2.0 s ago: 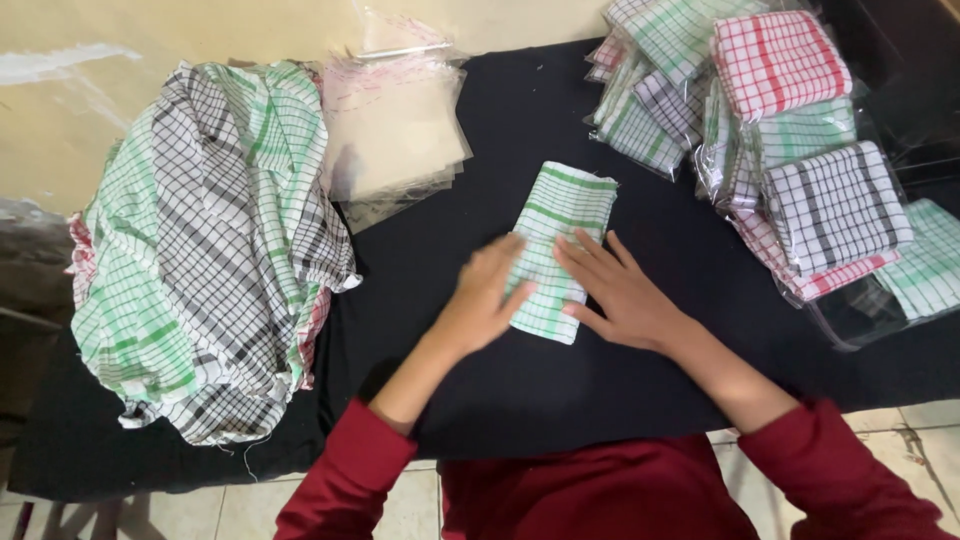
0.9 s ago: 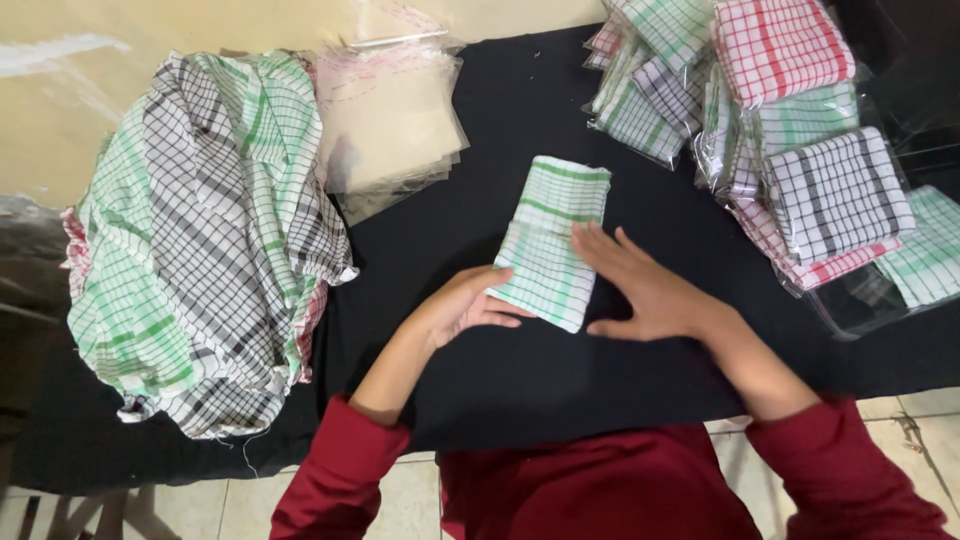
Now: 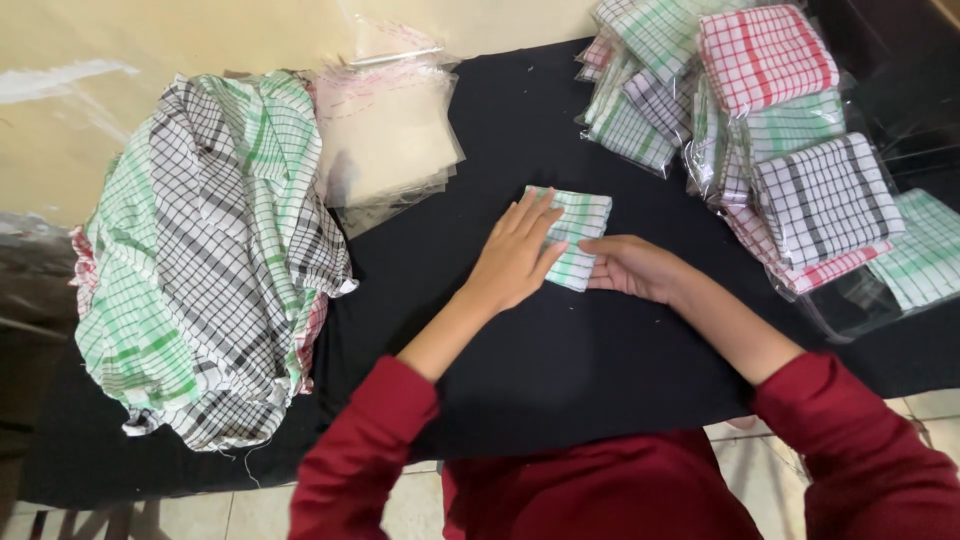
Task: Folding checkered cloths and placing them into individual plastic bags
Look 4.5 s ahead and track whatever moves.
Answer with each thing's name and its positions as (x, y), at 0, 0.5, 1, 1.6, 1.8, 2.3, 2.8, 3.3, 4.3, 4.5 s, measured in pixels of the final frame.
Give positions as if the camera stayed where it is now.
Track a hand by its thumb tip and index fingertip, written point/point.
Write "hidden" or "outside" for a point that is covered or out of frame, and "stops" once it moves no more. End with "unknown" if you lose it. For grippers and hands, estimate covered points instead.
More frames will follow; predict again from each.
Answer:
green checkered cloth: (567, 237) (555, 241) (556, 243) (557, 245) (552, 245) (546, 243) (554, 238) stops
clear plastic bag: hidden hidden hidden hidden hidden (387, 141) (591, 211) (584, 257) (581, 275) (588, 301)
left hand: (566, 243)/(562, 210) (576, 258)/(565, 216) (558, 239)/(543, 206) (554, 243)/(537, 207) (547, 243)/(532, 208) (411, 209)/(407, 208) (598, 286)/(595, 283) (546, 220)/(547, 198) (558, 238)/(584, 223) (566, 256)/(601, 238)
right hand: (579, 241)/(566, 249) (563, 237)/(554, 201) (562, 245)/(566, 209) (549, 278)/(564, 207) (552, 299)/(562, 210) (569, 249)/(571, 189) (622, 184)/(600, 187) (594, 233)/(588, 218) (651, 145)/(608, 167) (566, 212)/(564, 194)

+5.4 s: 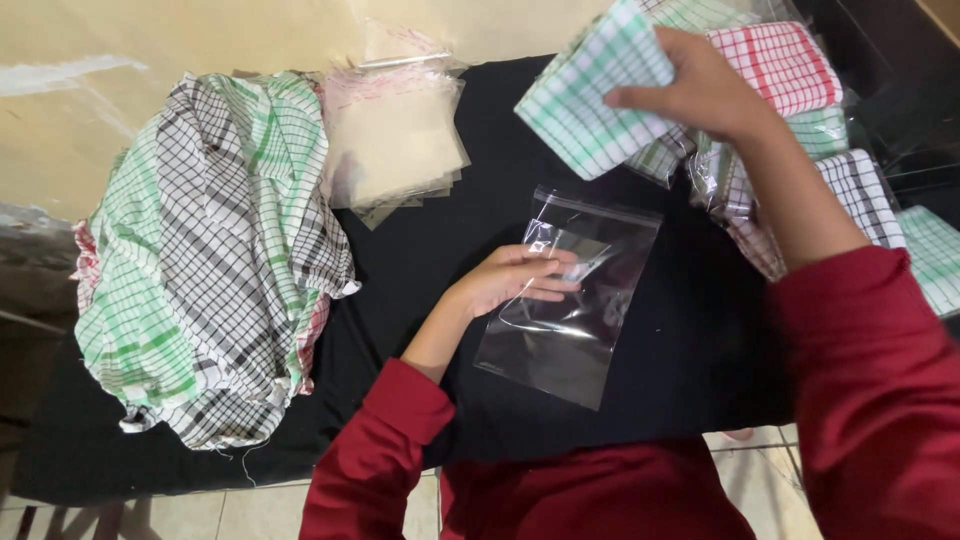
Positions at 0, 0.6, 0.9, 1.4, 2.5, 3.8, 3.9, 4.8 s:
green checkered cloth: (597, 93) (570, 170) (562, 177) (588, 189) (548, 208) (510, 244) (504, 242) (509, 224)
clear plastic bag: (570, 297) (573, 284) (579, 283) (572, 277) (561, 269) (523, 236) (519, 229) (522, 200)
left hand: (556, 266)/(577, 259) (557, 261)/(573, 247) (547, 241)/(569, 222) (543, 235)/(565, 226) (525, 222)/(542, 199) (495, 199)/(510, 162) (486, 195)/(505, 160) (471, 181)/(478, 151)
right hand: (610, 97)/(608, 80) (580, 168)/(566, 145) (566, 170)/(563, 144) (586, 189)/(575, 149) (548, 166)/(541, 138) (524, 199)/(513, 193) (528, 180)/(507, 111) (550, 150)/(546, 151)

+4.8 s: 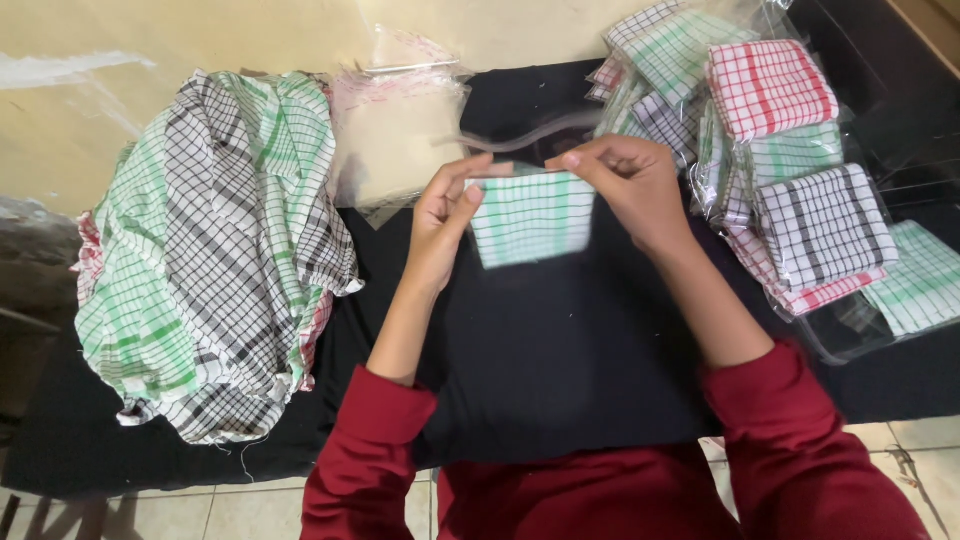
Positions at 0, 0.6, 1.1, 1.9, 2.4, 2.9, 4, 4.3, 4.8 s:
green checkered cloth: (531, 218) (524, 220) (534, 221) (539, 221) (539, 267) (535, 262) (541, 263) (535, 265) (538, 248)
clear plastic bag: (531, 202) (526, 207) (534, 197) (539, 206) (536, 236) (529, 238) (532, 241) (535, 242) (534, 224)
left hand: (482, 182)/(489, 153) (479, 183)/(494, 170) (472, 181)/(483, 167) (481, 179)/(498, 172) (481, 199)/(484, 201) (517, 234)/(496, 207) (537, 233)/(500, 219) (496, 227)/(476, 202) (490, 222)/(469, 206)
right hand: (560, 154)/(556, 155) (557, 190)/(551, 168) (566, 174)/(564, 151) (587, 170)/(595, 165) (583, 191)/(584, 200) (537, 230)/(546, 198) (560, 221)/(551, 202) (589, 217)/(598, 224) (564, 243)/(578, 215)

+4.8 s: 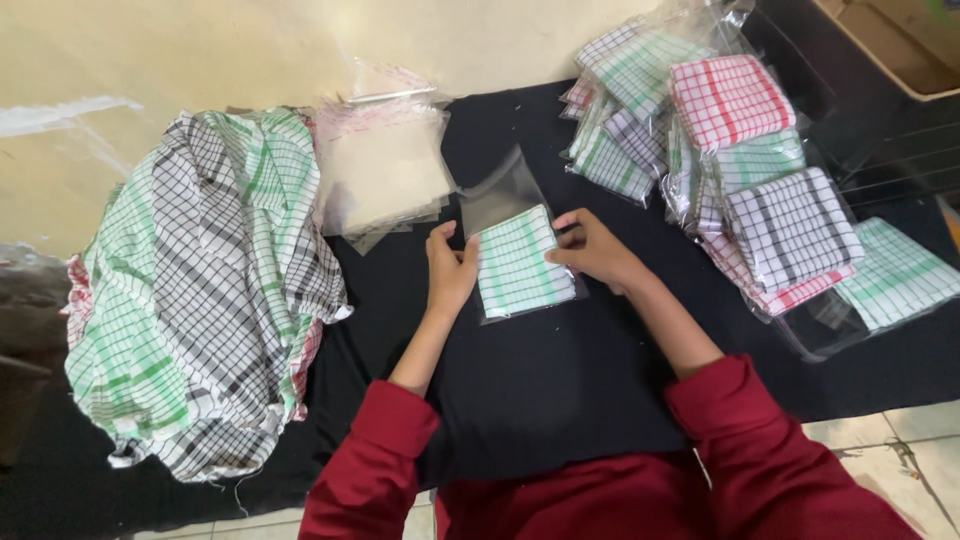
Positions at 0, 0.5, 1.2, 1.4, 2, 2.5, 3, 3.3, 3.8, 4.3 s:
green checkered cloth: (522, 262) (650, 11) (675, 24) stops
clear plastic bag: (516, 240) (650, 15) (681, 28) stops
black and white checkered cloth: (206, 274) (206, 274) (206, 274) (203, 274) (232, 258) (422, 261) (439, 243) (454, 246) (466, 242) (464, 243)
left hand: (473, 240)/(452, 225) (471, 236)/(457, 223) (275, 258)/(230, 250) (231, 257)/(201, 255) (270, 218)/(270, 219) (529, 263)/(529, 253) (422, 269)/(411, 262) (348, 226)/(326, 234) (376, 287)/(349, 298) (346, 243)/(347, 255)
right hand: (545, 256)/(558, 228) outside (520, 256)/(515, 254) (517, 258)/(514, 255) (516, 259)/(513, 257) (524, 264)/(505, 228) (538, 253)/(526, 246) (606, 209)/(596, 190) (487, 323)/(488, 309) (474, 317)/(474, 310)

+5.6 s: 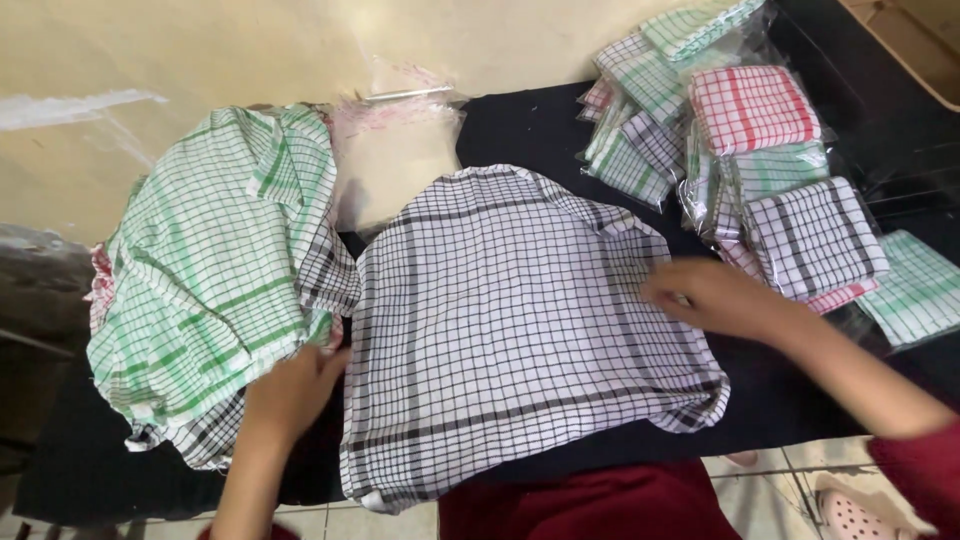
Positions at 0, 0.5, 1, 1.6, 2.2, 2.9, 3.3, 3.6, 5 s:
black and white checkered cloth: (518, 322) (520, 321) (521, 316) (516, 311) (508, 283) (512, 295) (510, 287) (508, 286) (512, 296)
left hand: (361, 356)/(331, 374) (389, 236)/(365, 246) (365, 194)/(342, 179) (350, 195)/(349, 183) (363, 169)/(346, 153) (461, 273)/(438, 229) (370, 464)/(347, 426) (367, 436)/(362, 430) (410, 395)/(367, 364)
right hand: (657, 311)/(653, 309) (591, 203)/(594, 200) (602, 175)/(587, 165) (595, 174)/(592, 165) (614, 131)/(616, 128) (571, 204)/(570, 196) (689, 362)/(723, 373) (685, 369)/(698, 372) (633, 350)/(656, 299)

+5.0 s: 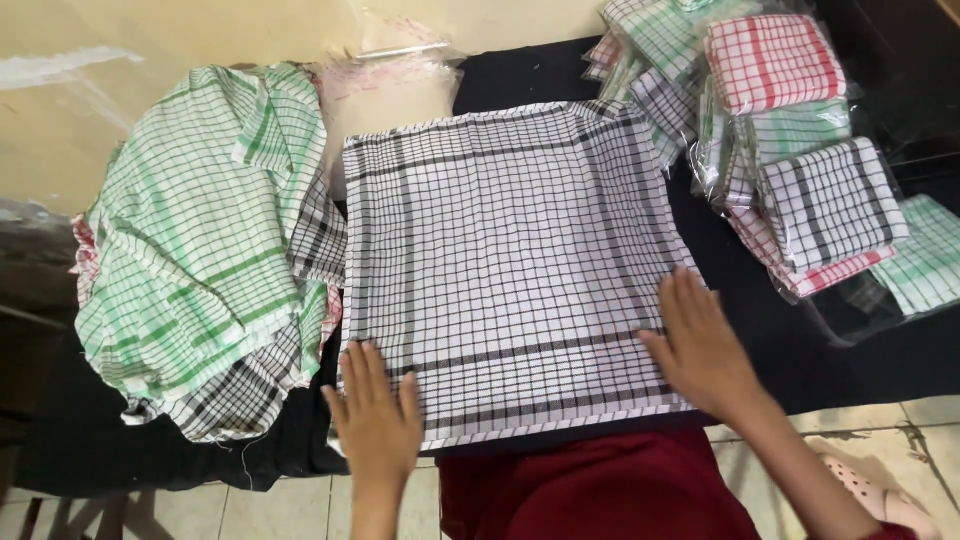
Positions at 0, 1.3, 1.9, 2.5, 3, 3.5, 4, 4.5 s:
left hand: (410, 377)/(365, 345) (475, 262)/(450, 226) (421, 249)/(393, 223) (501, 197)/(480, 169) (438, 187)/(407, 158) (466, 170)/(451, 150) (371, 172)/(353, 162) (356, 180)/(347, 165)
right hand: (639, 331)/(664, 277) (559, 267)/(559, 220) (617, 218)/(630, 182) (524, 197)/(525, 160) (550, 188)/(541, 155) (569, 154)/(570, 124) (625, 119)/(610, 109) (611, 112)/(595, 102)

